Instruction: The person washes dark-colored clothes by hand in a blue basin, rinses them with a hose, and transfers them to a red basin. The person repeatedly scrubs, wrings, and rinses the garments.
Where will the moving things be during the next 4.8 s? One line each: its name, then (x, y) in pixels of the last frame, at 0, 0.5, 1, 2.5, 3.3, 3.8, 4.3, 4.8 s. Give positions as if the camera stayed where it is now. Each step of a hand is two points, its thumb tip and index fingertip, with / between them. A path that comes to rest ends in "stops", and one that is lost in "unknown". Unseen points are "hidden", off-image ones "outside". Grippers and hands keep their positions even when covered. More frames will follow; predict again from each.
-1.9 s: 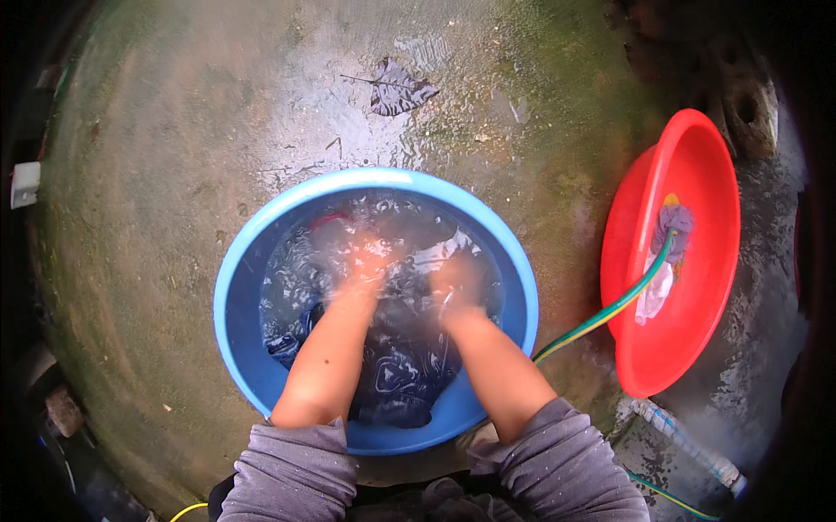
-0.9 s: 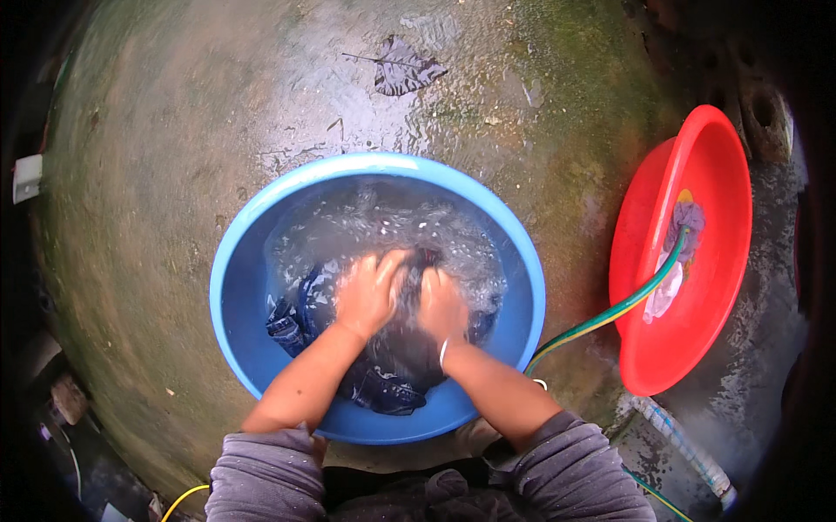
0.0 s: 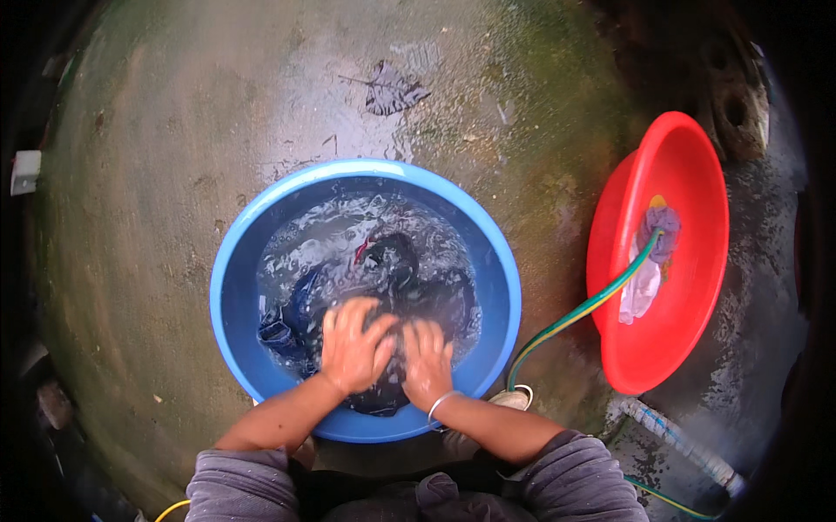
dark green-black garment: (398, 300) (390, 282) (390, 305) (392, 303) (399, 320) (399, 294) (429, 367) hidden
left hand: (390, 344)/(391, 319) (379, 226)/(371, 223) (374, 362)/(367, 327) (391, 275)/(390, 254) (382, 374)/(389, 333) (390, 264)/(392, 233) (327, 376)/(298, 296) (540, 508)/(565, 464)
right hand: (410, 369)/(406, 326) (407, 253)/(415, 242) (375, 342)/(411, 295) (402, 301)/(414, 283) (406, 382)/(425, 332) (422, 279)/(427, 249) unknown

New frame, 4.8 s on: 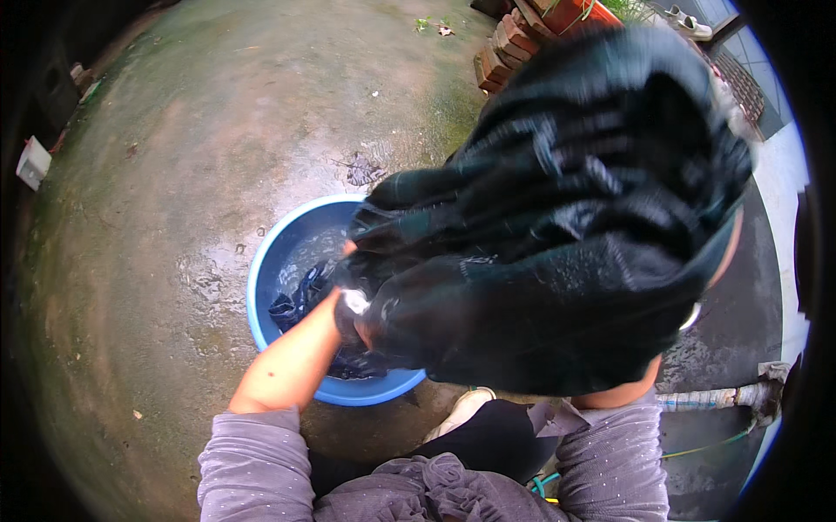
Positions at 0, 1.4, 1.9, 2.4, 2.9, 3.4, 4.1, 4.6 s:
dark green-black garment: (555, 228) (399, 251) (335, 282) (340, 278) (325, 316) (431, 240) (572, 306) (570, 298)
navy trousers with red drawstring: (303, 307) (303, 307) (303, 307) (303, 307) (303, 307) (303, 307) (314, 346) (358, 328)
left hand: (444, 228)/(428, 183) (331, 286)/(322, 282) (306, 253)/(333, 243) (352, 259)/(339, 247) (315, 276)/(337, 280) (443, 185)/(440, 182) (302, 303)/(263, 277) (365, 334)/(358, 308)
right hand: (716, 151)/(660, 83) (397, 249)/(398, 231) (394, 267)/(375, 254) (404, 243)/(372, 247) (372, 277)/(358, 264) (519, 228)/(496, 213) (590, 283)/(583, 283) (393, 289)/(402, 266)

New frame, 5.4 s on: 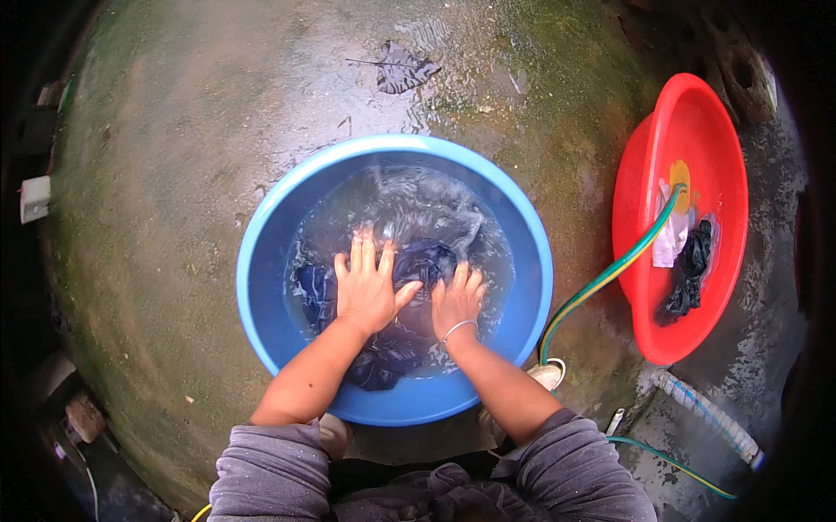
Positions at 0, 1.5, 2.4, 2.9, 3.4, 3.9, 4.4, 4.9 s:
navy trousers with red drawstring: (398, 294) (401, 294) (404, 309) (417, 283) (400, 321) (402, 308) (425, 310) (482, 278)
left hand: (416, 283)/(387, 241) (397, 237)/(387, 228) (410, 280)/(397, 254) (428, 242)/(402, 226) (392, 395)/(392, 373) (400, 236)/(385, 211) (413, 291)/(398, 248) (415, 285)/(394, 268)
right hand: (435, 286)/(463, 260) (423, 258)/(428, 252) (428, 305)/(433, 297) (468, 224)/(459, 237) (429, 354)/(451, 301) (420, 252)/(436, 238) (504, 270)/(480, 272) (598, 319)/(546, 298)

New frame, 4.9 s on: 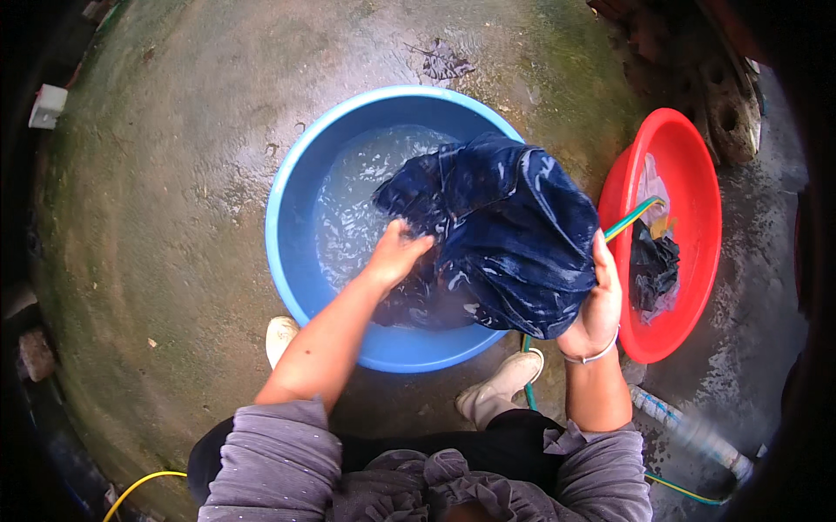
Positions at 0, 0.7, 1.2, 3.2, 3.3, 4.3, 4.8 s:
navy trousers with red drawstring: (490, 235) (424, 241) (181, 99) (572, 184) (593, 185) (474, 155) (465, 209)
left hand: (429, 234)/(404, 226) (355, 162)/(344, 100) unknown
right hand: (602, 234)/(562, 212) (558, 283)/(555, 264) (377, 260)/(430, 152) (746, 236)/(757, 155) unknown

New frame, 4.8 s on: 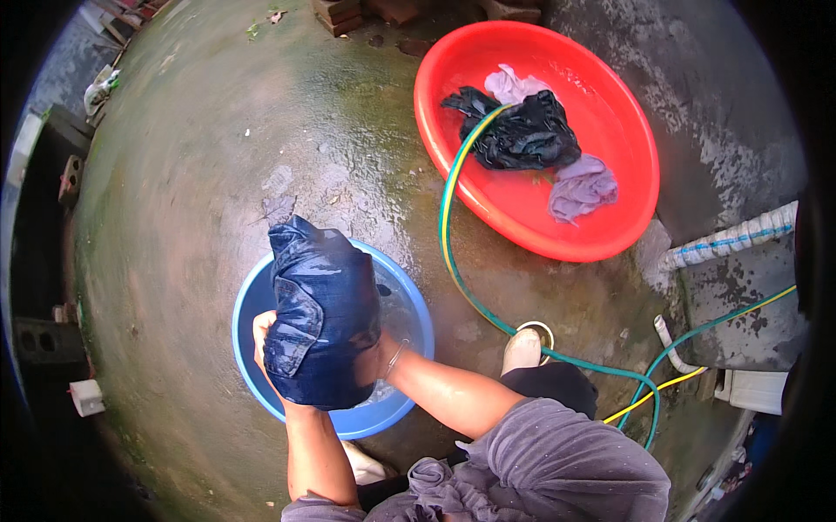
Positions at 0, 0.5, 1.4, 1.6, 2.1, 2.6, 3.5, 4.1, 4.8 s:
navy trousers with red drawstring: (324, 313) (462, 138) (573, 182) (566, 180) (565, 179) (554, 174) stops
blue plastic basin: (334, 339) (334, 339) (334, 339) (334, 339) (334, 339) (334, 339) (345, 335) (326, 299) (350, 250)
left hand: (295, 321)/(283, 314) (467, 167)/(448, 94) (384, 344)/(370, 324) (381, 353)/(373, 339) (368, 350)/(362, 337) (402, 292)/(389, 268) (269, 405)/(263, 411) (236, 325)/(238, 336) (377, 139)/(350, 155)
right hand: (346, 295)/(306, 320) (479, 135)/(437, 123) (603, 199)/(616, 195) (605, 267)/(604, 272) (623, 235)/(616, 237) (518, 228)/(533, 181) (472, 264)/(470, 245) (436, 300)/(446, 275) (411, 325)/(406, 324)

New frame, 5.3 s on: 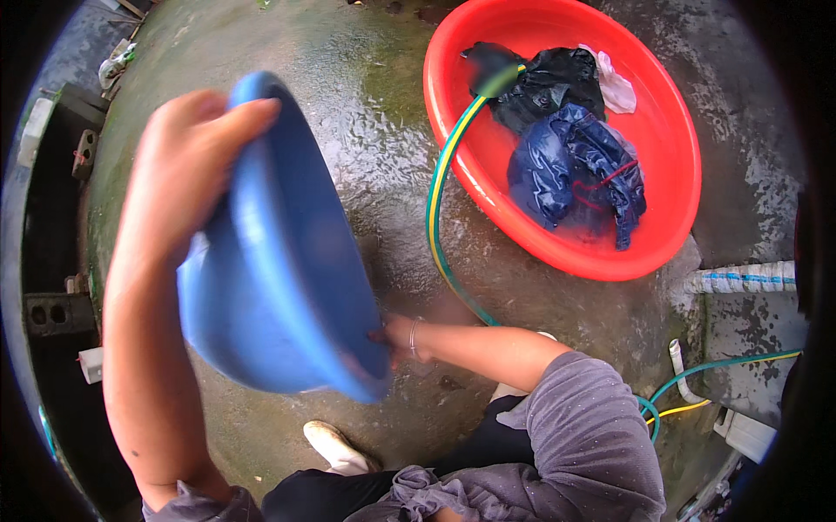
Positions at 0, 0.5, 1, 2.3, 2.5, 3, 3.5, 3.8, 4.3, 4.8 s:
blue plastic basin: (287, 248) (267, 269) (299, 276) (310, 267) stops
left hand: (265, 107)/(247, 138) (186, 320)/(184, 307) (228, 332)/(217, 324) (251, 338)/(239, 324) (242, 381)/(237, 368) (176, 493)/(186, 498) (110, 476)/(136, 447) unknown
right hand: (367, 332)/(362, 333) (368, 264)/(390, 223) (539, 173)/(545, 159) (547, 216)/(551, 223) (530, 235)/(530, 241) (718, 430)/(725, 435) unknown

